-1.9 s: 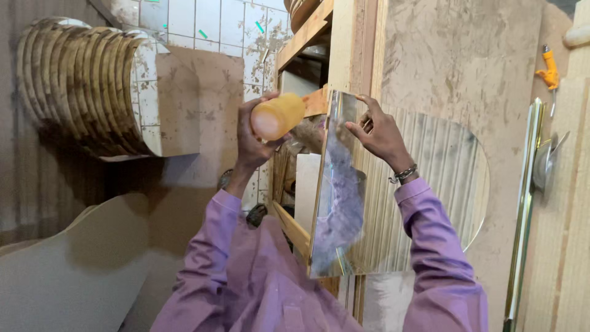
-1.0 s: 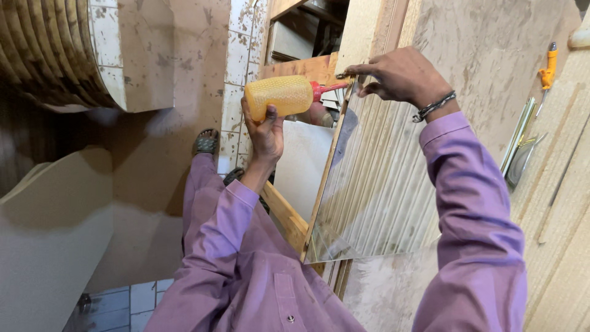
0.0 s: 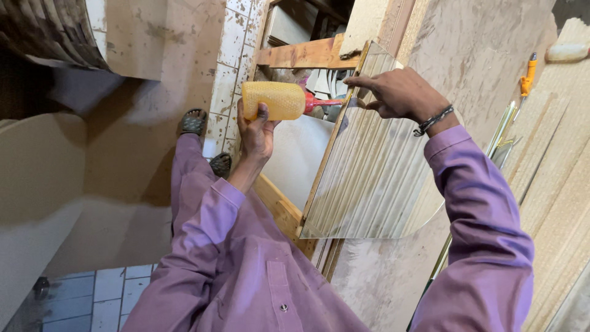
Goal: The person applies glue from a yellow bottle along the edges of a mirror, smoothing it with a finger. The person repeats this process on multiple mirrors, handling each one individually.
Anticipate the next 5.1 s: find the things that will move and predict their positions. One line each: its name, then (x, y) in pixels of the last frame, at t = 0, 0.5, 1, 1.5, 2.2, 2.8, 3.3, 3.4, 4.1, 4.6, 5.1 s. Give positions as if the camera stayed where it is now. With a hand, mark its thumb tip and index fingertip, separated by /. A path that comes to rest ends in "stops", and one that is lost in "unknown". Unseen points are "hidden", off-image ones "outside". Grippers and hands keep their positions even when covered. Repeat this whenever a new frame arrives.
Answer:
yellow glue bottle with red nozzle: (276, 101) (270, 116) (261, 149) (241, 168) (234, 213) (222, 198) (217, 193) (223, 193) (224, 170) (213, 167) (186, 195)
left hand: (264, 103)/(256, 93) (258, 119)/(252, 106) (249, 153)/(243, 142) (229, 177)/(222, 158) (234, 232)/(208, 189) (216, 224)/(207, 183) (201, 224)/(219, 177) (204, 215)/(222, 172) (202, 184)/(223, 156) (193, 181)/(213, 151) (183, 223)/(177, 173)
right hand: (382, 107)/(347, 80) (370, 116)/(341, 95) (370, 141)/(333, 127) (351, 190)/(317, 160) (362, 172)/(329, 159) (362, 137)/(336, 112) (393, 69)/(377, 57) (377, 71)/(365, 48) (314, 161)/(328, 100) (291, 187)/(290, 144) (346, 163)/(348, 115)

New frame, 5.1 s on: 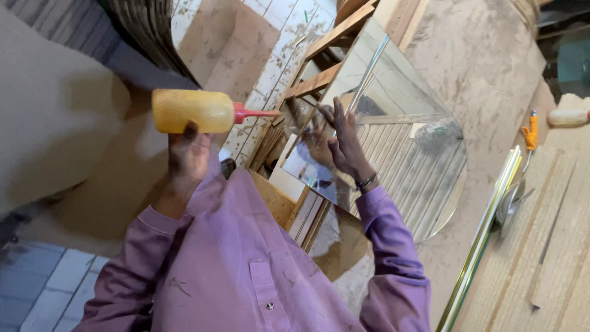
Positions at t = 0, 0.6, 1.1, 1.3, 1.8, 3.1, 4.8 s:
yellow glue bottle with red nozzle: (195, 112) (257, 176) (253, 174) (253, 170) (231, 158) (243, 141) (339, 293)
arch-shaped mirror: (378, 134) (378, 134) (378, 134) (378, 134) (378, 134) (378, 134) (363, 133)
left hand: (186, 124)/(195, 100) (262, 189)/(257, 160) (252, 183)/(249, 161) (249, 177)/(248, 159) (217, 155)/(234, 152) (233, 124)/(248, 137) (264, 118)/(267, 125)
right hand: (325, 137)/(332, 100) (334, 179)/(324, 145) (318, 192)/(312, 160) (318, 197)/(309, 165) (339, 145)/(334, 116) (326, 194)/(308, 170) (340, 295)/(351, 317)

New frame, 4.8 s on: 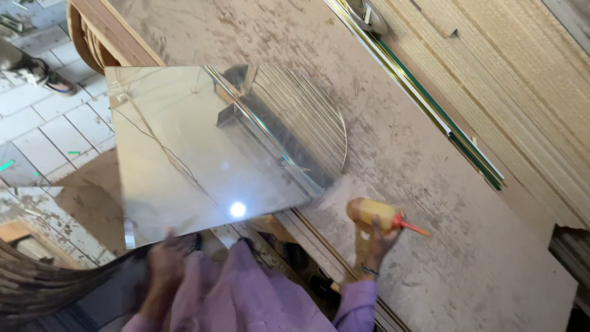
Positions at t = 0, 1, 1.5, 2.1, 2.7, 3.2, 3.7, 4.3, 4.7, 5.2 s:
yellow glue bottle with red nozzle: (374, 214) (373, 186) (236, 113) (53, 66) (98, 90) (134, 106) (137, 113) (152, 126) (171, 142) (175, 168)
arch-shaped mirror: (221, 143) (241, 138) (246, 102) (233, 88) stops
left hand: (177, 231)/(188, 226) (238, 193)/(230, 185) (224, 141)/(210, 143) (92, 77)/(25, 60) (97, 88)/(89, 91) (132, 109)/(129, 110) (134, 115)/(136, 116) (145, 128)/(151, 128) (163, 144)/(169, 143) (166, 170)/(169, 170)
right hand: (374, 216)/(401, 212) (371, 192)/(406, 176) (244, 118)/(249, 80) (115, 58)/(120, 72) (141, 54)/(131, 34) (155, 48)/(144, 45) (170, 37)/(146, 54) (174, 36)/(157, 58) (186, 61)/(165, 79) (206, 100)/(176, 109)

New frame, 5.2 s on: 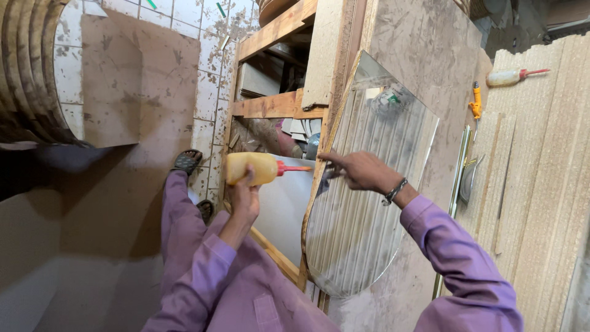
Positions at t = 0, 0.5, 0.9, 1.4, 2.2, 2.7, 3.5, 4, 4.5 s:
yellow glue bottle with red nozzle: (254, 169) (259, 125) (271, 127) (286, 158) (255, 204) (248, 230) (246, 259) (242, 248) (259, 217)
left hand: (248, 166)/(245, 160) (268, 152)/(248, 117) (295, 146)/(255, 107) (302, 174)/(278, 140) (250, 212)/(239, 193) (241, 236)/(234, 222) (235, 267)/(244, 250) (230, 252)/(244, 236) (242, 220)/(254, 208)
right hand: (346, 179)/(318, 156) (366, 86)/(349, 61) (392, 78)/(364, 64) (364, 136)/(337, 116) (345, 203)/(319, 184) (342, 231)/(314, 210) (342, 266)/(304, 254) (335, 293)/(306, 269) (338, 202)/(329, 174)

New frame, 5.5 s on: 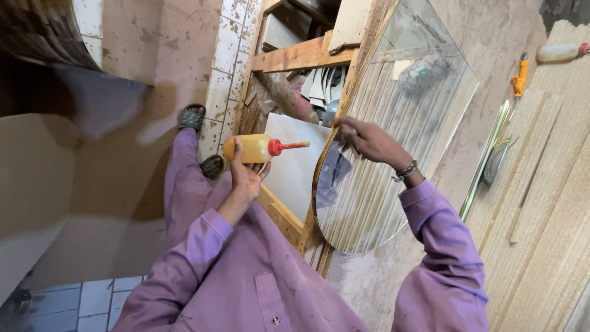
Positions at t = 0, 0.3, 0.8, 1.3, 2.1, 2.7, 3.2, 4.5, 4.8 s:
yellow glue bottle with red nozzle: (251, 148) (242, 138) (224, 111) (244, 94) (236, 121) (235, 122) (237, 108) (304, 291) (310, 288)
arch-shaped mirror: (395, 120) (395, 120) (395, 120) (395, 120) (395, 120) (395, 120) (395, 120) (364, 89) (340, 104)
left hand: (236, 142)/(249, 143) (228, 133)/(241, 135) (208, 104)/(223, 109) (230, 81)/(245, 89) (219, 114)/(236, 114) (216, 116)/(235, 115) (219, 100)/(239, 102) (293, 172)/(289, 169) (226, 96)/(220, 95)
right hand: (348, 137)/(330, 125) (394, 66)/(389, 37) (420, 19)/outside (402, 31)/(386, 14) (393, 57)/(376, 37) (335, 109)/(326, 102) (322, 122)/(318, 124) (299, 284)/(324, 308) (304, 284)/(328, 303)

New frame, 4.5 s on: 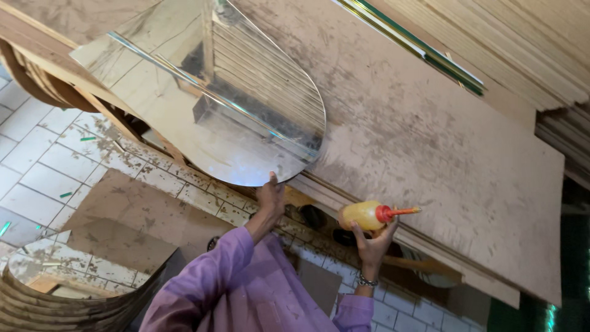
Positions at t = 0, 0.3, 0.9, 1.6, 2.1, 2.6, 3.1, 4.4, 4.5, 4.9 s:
yellow glue bottle with red nozzle: (363, 216) (364, 209) (360, 164) (197, 240) (88, 202) (114, 186) (139, 209) (225, 233) (232, 234) (243, 225)
arch-shaped mirror: (212, 88) (217, 116) (253, 82) (235, 90) stops
left hand: (270, 173)/(271, 174) (180, 212)/(182, 214) (174, 121)/(159, 112) (227, 228)/(163, 229) (108, 193)/(73, 201) (117, 184)/(107, 178) (140, 213)/(133, 206) (224, 241)/(220, 235) (229, 242)/(226, 233) (240, 234)/(239, 221)
right hand: (353, 219)/(391, 204) (356, 215)/(390, 197) (355, 175)/(376, 150) (220, 219)/(190, 189) (187, 150)/(166, 115) (184, 147)/(163, 112) (189, 141)/(170, 126) (230, 162)/(204, 183) (232, 167)/(210, 185) (235, 158)/(220, 186)

